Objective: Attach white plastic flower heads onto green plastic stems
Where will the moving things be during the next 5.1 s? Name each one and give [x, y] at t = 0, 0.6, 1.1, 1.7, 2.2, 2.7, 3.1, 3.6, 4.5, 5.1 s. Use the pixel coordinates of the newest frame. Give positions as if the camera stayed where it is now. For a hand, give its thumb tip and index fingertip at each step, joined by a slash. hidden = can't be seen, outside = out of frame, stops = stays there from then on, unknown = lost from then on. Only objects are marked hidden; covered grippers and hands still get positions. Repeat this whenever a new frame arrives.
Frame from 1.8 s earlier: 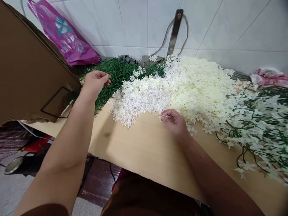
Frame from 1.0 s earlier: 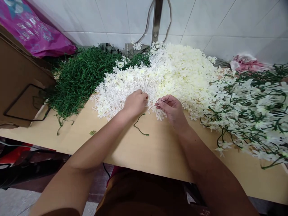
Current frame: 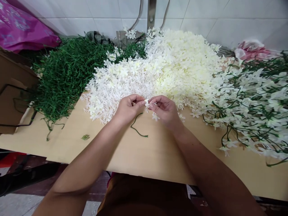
left hand: [146, 103]/[144, 103] [142, 102]/[142, 104] [143, 103]/[144, 105] [143, 104]/[144, 105] [144, 104]/[145, 106] [145, 104]/[145, 106] [144, 104]/[145, 106] [144, 105]/[143, 108] [116, 85]/[112, 82] [147, 98]/[141, 103]
right hand: [147, 105]/[151, 105] [146, 105]/[150, 105] [147, 104]/[151, 105] [148, 103]/[152, 104] [148, 103]/[152, 105] [149, 104]/[152, 104] [148, 104]/[152, 105] [150, 109]/[152, 109] [153, 106]/[156, 105] [151, 100]/[156, 100]

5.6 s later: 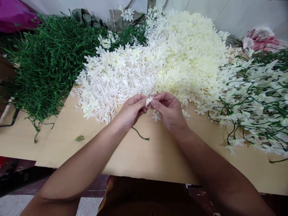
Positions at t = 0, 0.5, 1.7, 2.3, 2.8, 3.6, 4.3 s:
green forked plastic stem: [135, 129] [135, 129] [135, 129] [135, 129] [137, 132] [130, 124] [129, 126]
white plastic flower head: [148, 101] [149, 100] [148, 103] [154, 100] [153, 109] [153, 102] [152, 103]
left hand: [152, 99]/[148, 103] [151, 102]/[148, 105] [156, 103]/[149, 108] [154, 101]/[148, 102] [144, 118]/[144, 119] [150, 103]/[147, 108] [152, 104]/[148, 109]
right hand: [150, 99]/[156, 102] [150, 100]/[155, 102] [150, 103]/[153, 105] [152, 102]/[157, 99] [153, 109]/[156, 110] [153, 102]/[157, 102] [152, 103]/[157, 104]

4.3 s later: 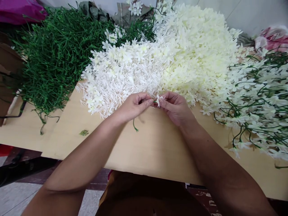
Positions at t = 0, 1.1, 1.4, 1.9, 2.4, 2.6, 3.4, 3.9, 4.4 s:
green forked plastic stem: [134, 123] [130, 124] [131, 123] [158, 98] [142, 125] stops
white plastic flower head: [158, 101] [155, 106] [153, 104] [170, 97] [162, 138] [160, 140] [162, 136] stops
thin white plastic stamen: hidden hidden hidden hidden hidden [163, 101] [177, 87] [168, 96] [166, 98]
left hand: [157, 102]/[153, 106] [155, 106]/[151, 109] [154, 105]/[150, 109] [151, 99]/[152, 102] [161, 111]/[152, 120] [157, 108]/[153, 114] [154, 95]/[155, 95] [160, 97]/[153, 94] [164, 96]/[158, 97]
right hand: [158, 101]/[162, 102] [151, 112]/[159, 108] [148, 110]/[157, 107] [171, 92]/[176, 98] [153, 104]/[151, 107] [162, 98]/[159, 102] [173, 89]/[176, 89] [162, 96]/[163, 97] [163, 97]/[163, 99]

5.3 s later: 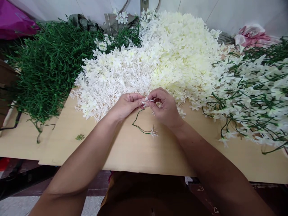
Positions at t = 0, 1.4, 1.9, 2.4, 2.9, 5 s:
green forked plastic stem: [135, 125] [132, 120] [131, 121] [130, 122] [129, 123] hidden
white plastic flower head: [154, 133] [140, 135] [138, 136] [136, 137] [137, 138] hidden
white plastic flower head: [145, 102] [147, 101] [145, 105] [146, 106] [142, 108] hidden
left hand: [151, 99]/[146, 103] [145, 105]/[143, 107] [146, 106]/[142, 107] [144, 106]/[142, 109] [144, 107]/[141, 109] [147, 103]/[150, 108]
right hand: [146, 102]/[148, 101] [144, 104]/[151, 103] [140, 109]/[150, 107] [141, 107]/[148, 106] [139, 110]/[147, 107] [178, 67]/[177, 71]

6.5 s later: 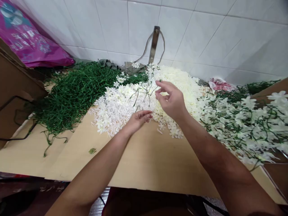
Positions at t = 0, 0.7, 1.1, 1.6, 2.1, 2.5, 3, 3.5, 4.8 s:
green forked plastic stem: [136, 97] [160, 123] [153, 123] [148, 123] stops
green forked plastic stem: hidden [163, 138] [160, 140] [145, 141] [150, 148] [151, 152] [151, 153] [154, 153] [154, 153]
green forked plastic stem: hidden [154, 145] [153, 145] [146, 145] [171, 130] [202, 117] [196, 116] stops
left hand: [153, 116]/[153, 115] [163, 122]/[157, 121] [155, 120]/[150, 121] [139, 115]/[135, 116] [149, 134]/[149, 129] [147, 134]/[145, 139] [147, 134]/[148, 136] [156, 129]/[156, 126] [171, 124]/[163, 124]
right hand: [157, 93]/[152, 82] [169, 141]/[163, 134] [165, 155]/[159, 144] [155, 148]/[153, 149] [177, 134]/[178, 135] [204, 121]/[207, 120] [159, 134]/[158, 134] [169, 121]/[171, 123] [170, 125]/[169, 128]

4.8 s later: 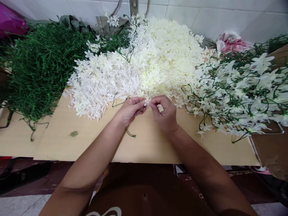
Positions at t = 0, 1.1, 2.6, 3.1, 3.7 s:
white plastic flower head: [147, 102] [144, 110] [139, 114] stops
thin white plastic stamen: [152, 103] [150, 109] [144, 113] hidden hidden
left hand: [151, 102]/[146, 102] [132, 113]/[132, 113] [138, 114]/[138, 115] [139, 112]/[136, 108] [139, 112]/[136, 119]
right hand: [152, 102]/[151, 106] [142, 111]/[147, 110] [136, 115]/[143, 114] [136, 114]/[141, 112] [137, 118]/[144, 115]

